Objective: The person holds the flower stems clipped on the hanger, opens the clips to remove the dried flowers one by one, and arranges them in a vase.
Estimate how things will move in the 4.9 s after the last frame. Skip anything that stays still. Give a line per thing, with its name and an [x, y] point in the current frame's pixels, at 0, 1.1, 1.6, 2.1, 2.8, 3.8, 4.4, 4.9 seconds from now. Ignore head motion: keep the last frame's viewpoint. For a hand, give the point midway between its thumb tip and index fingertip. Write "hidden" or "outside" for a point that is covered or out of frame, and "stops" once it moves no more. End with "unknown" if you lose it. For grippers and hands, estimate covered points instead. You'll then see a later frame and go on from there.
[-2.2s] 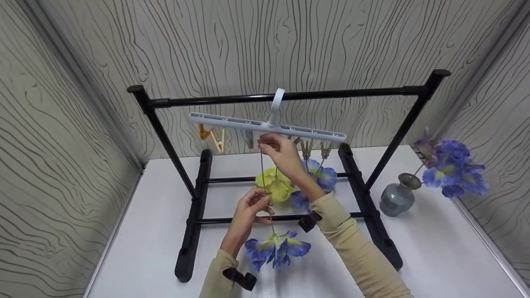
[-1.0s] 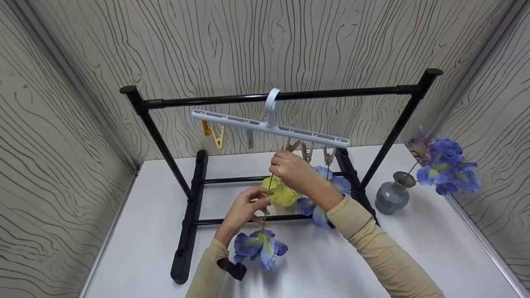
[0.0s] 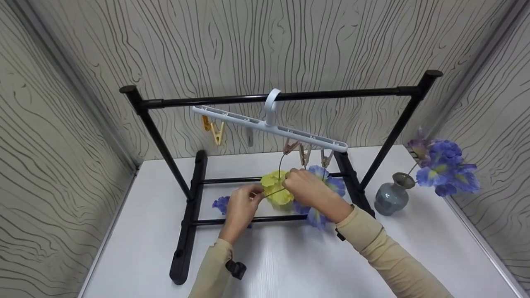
blue iris flower: [224, 207] [276, 194] [293, 188] [313, 173] [452, 121] [471, 149] [463, 161] [458, 165]
yellow flower: [277, 187] [277, 187] [277, 187] [277, 187] [277, 187] [277, 187] [292, 191] [300, 194]
left hand: [271, 200] [260, 182] [261, 180] [255, 173] [257, 170] [269, 171] [290, 167] [292, 185]
right hand: [301, 193] [348, 190] [372, 188] [397, 186] [422, 180] [428, 178] [424, 183] [425, 183]

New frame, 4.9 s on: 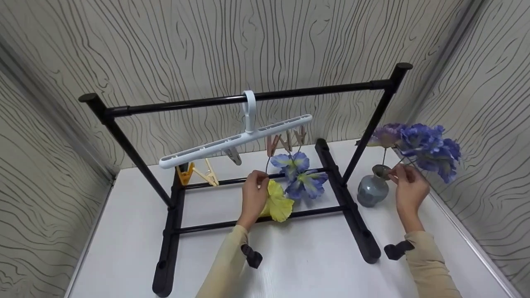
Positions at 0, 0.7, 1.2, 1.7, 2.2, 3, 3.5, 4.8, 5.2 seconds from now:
blue iris flower: [433, 154] [430, 157] [427, 158] [424, 156] [419, 157] [420, 163] stops
yellow flower: [277, 201] [276, 208] [274, 211] [273, 209] [274, 211] [275, 215] [271, 225] [269, 234] [268, 236]
left hand: [275, 184] [273, 193] [273, 194] [273, 195] [273, 195] [274, 197] [275, 201] [277, 206] [277, 207]
right hand: [404, 173] [403, 175] [403, 174] [406, 175] [403, 178] [330, 186] [294, 179] [280, 153] [282, 151]

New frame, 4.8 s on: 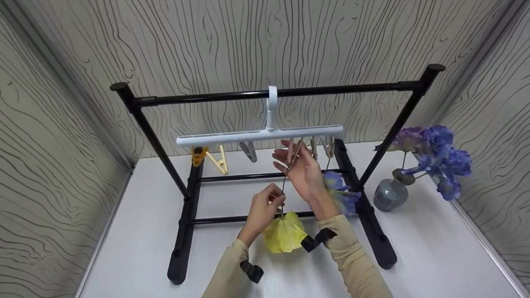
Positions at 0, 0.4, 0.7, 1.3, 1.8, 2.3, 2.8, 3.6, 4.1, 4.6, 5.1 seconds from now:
yellow flower: [285, 231] [283, 232] [283, 233] [283, 233] [278, 236] [269, 239] [262, 239] [242, 233] [223, 204] [245, 177] [264, 175]
left hand: [291, 204] [291, 205] [291, 205] [292, 204] [289, 206] [283, 208] [275, 208] [272, 208] [270, 205] [266, 192] [251, 185]
right hand: [299, 150] [301, 149] [300, 148] [303, 146] [304, 143] [303, 146] [300, 155] [305, 186] [308, 209] [325, 210] [345, 210]

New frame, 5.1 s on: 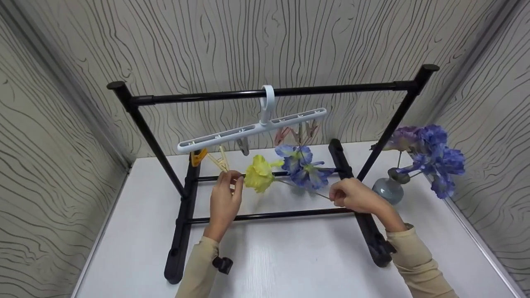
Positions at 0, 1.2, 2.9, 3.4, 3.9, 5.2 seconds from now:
yellow flower: [262, 174] [383, 104] [478, 173] [458, 179] [441, 185] [422, 180]
left hand: [248, 184] [242, 173] [229, 168] stops
right hand: [341, 208] [405, 190] [418, 175] unknown

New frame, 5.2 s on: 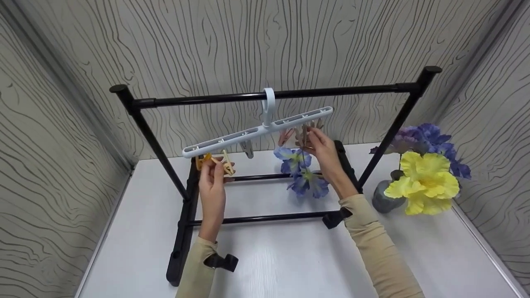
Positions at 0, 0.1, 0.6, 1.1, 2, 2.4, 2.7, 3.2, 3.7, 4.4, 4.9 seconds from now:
blue iris flower: [308, 184] [308, 184] [298, 204] [304, 212] [309, 223] [306, 227] [298, 229] [297, 235] [297, 231] [294, 229] [291, 231]
pale blue clip hanger: [266, 129] [266, 129] [263, 129] [263, 131] [258, 131] [259, 129] [263, 128] [268, 125] [277, 125] [271, 129] [271, 129]
left hand: [228, 169] [231, 170] [267, 181] [298, 187] [306, 193] [308, 195] [311, 195] [313, 200] [304, 196] [297, 194] [296, 196]
right hand: [314, 137] [312, 137] [306, 143] [309, 143] [306, 145] [307, 144] [312, 142] [319, 140] [330, 135] [335, 145] [318, 151]

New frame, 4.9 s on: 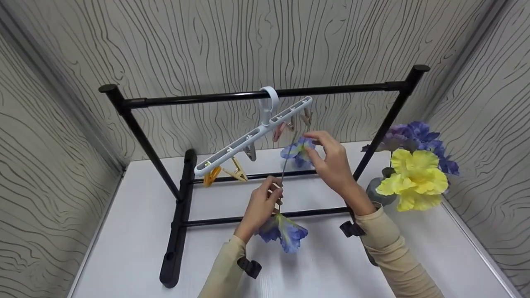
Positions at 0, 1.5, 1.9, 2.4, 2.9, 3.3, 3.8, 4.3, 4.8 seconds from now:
blue iris flower: [283, 229] [256, 173] [273, 165] [294, 160] [312, 154] [354, 126] [413, 117] [397, 149] hidden
left hand: [290, 195] [282, 191] [259, 179] [242, 174] [231, 174] [228, 172] stops
right hand: [311, 150] [325, 198] [340, 198] [359, 197] [377, 188] [392, 177] [405, 171] [402, 172] unknown

